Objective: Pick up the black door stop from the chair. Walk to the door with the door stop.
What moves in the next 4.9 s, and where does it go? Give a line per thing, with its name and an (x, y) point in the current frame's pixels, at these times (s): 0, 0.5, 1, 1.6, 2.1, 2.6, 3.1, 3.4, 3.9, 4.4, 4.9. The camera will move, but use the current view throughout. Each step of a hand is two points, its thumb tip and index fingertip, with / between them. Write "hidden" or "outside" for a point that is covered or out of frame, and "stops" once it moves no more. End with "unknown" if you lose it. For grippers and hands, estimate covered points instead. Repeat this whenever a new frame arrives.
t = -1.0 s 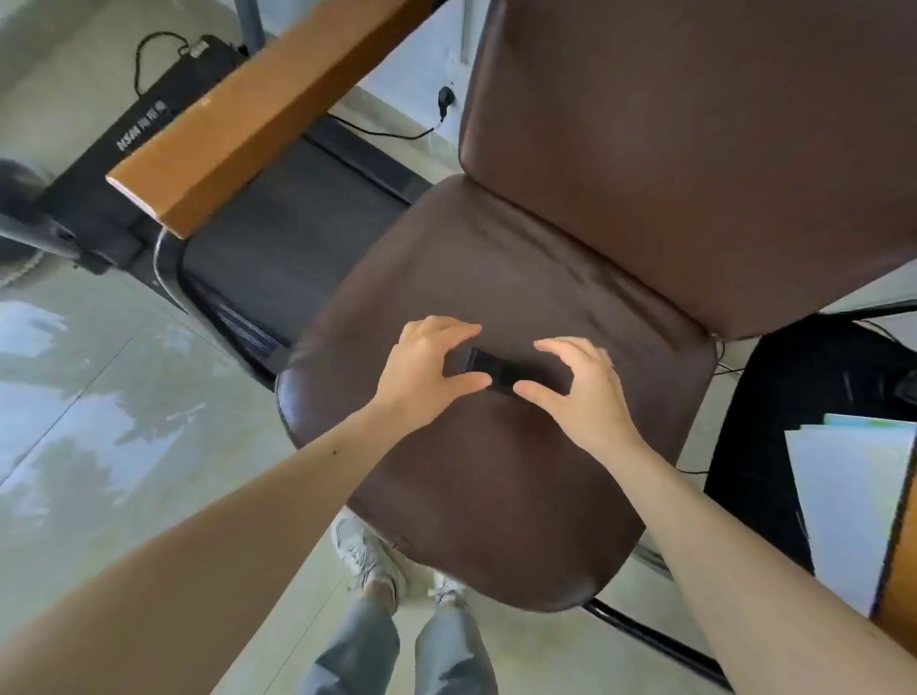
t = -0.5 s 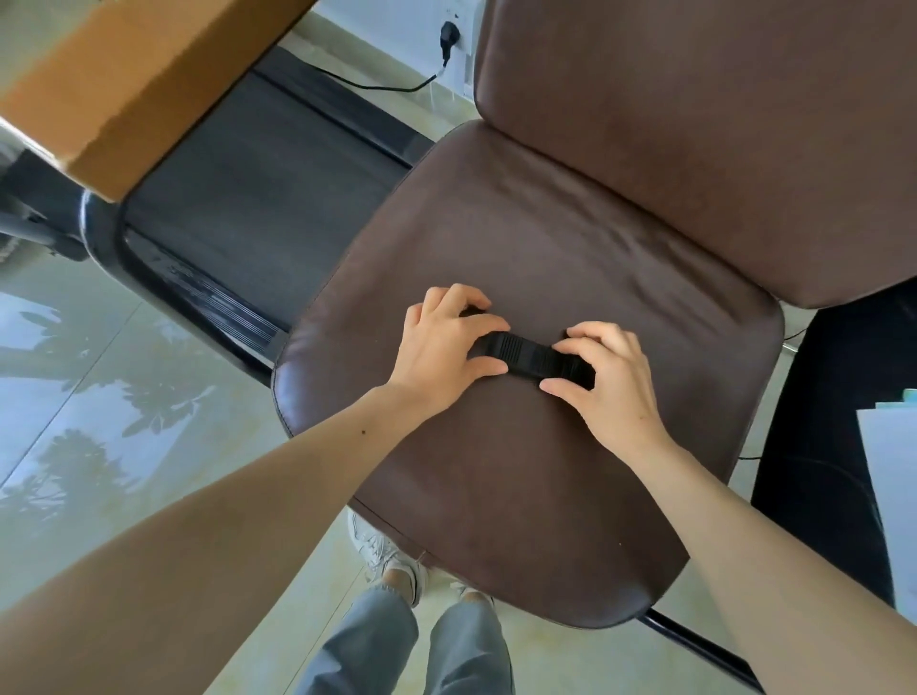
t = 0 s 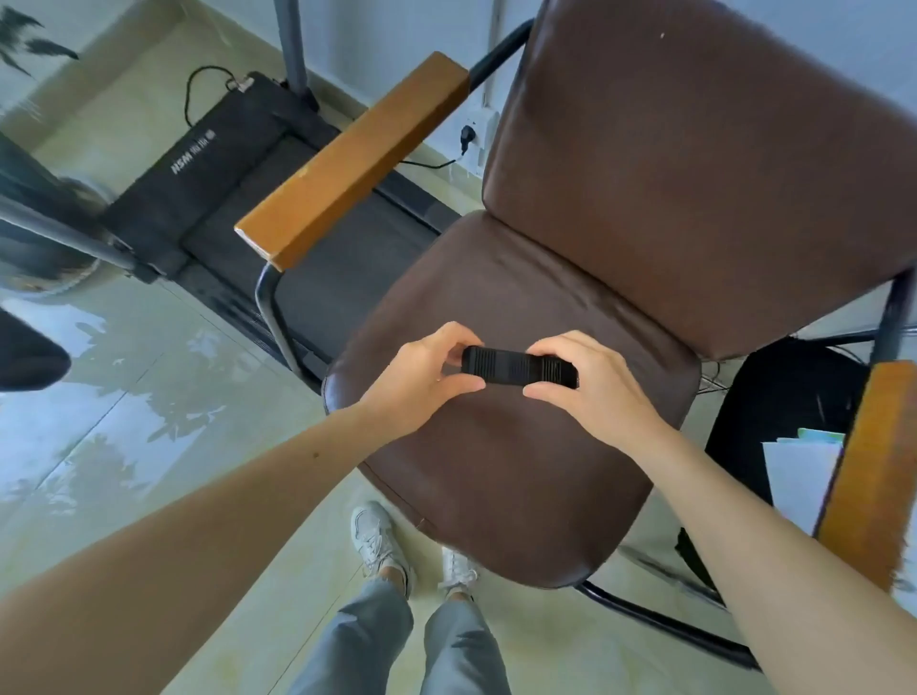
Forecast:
black ribbed door stop: (519, 368) (409, 399) outside outside outside hidden hidden hidden hidden hidden hidden
left hand: (477, 382)/(477, 353) (338, 444)/(335, 359) outside outside unknown
right hand: (526, 387)/(525, 362) (426, 440)/(421, 383) outside outside outside unknown

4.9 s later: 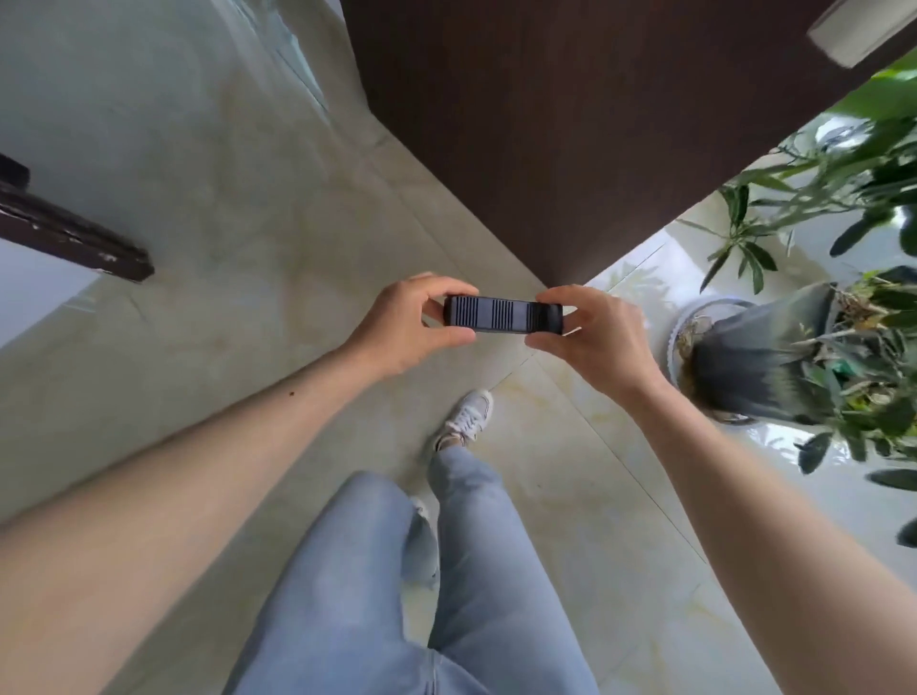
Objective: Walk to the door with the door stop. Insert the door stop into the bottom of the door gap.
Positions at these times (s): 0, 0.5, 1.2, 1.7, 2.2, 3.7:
black ribbed door stop: (503, 315) (504, 239) (508, 277) stops
left hand: (471, 332)/(476, 291) (481, 249)/(488, 225) (497, 280)/(499, 268) (501, 278)/(501, 265) (507, 277)/(505, 264) (510, 286)/(507, 276)
right hand: (532, 337)/(539, 300) (516, 252)/(529, 234) (523, 287)/(540, 278) (546, 299)/(577, 306) (552, 286)/(579, 281) (554, 286)/(575, 285)

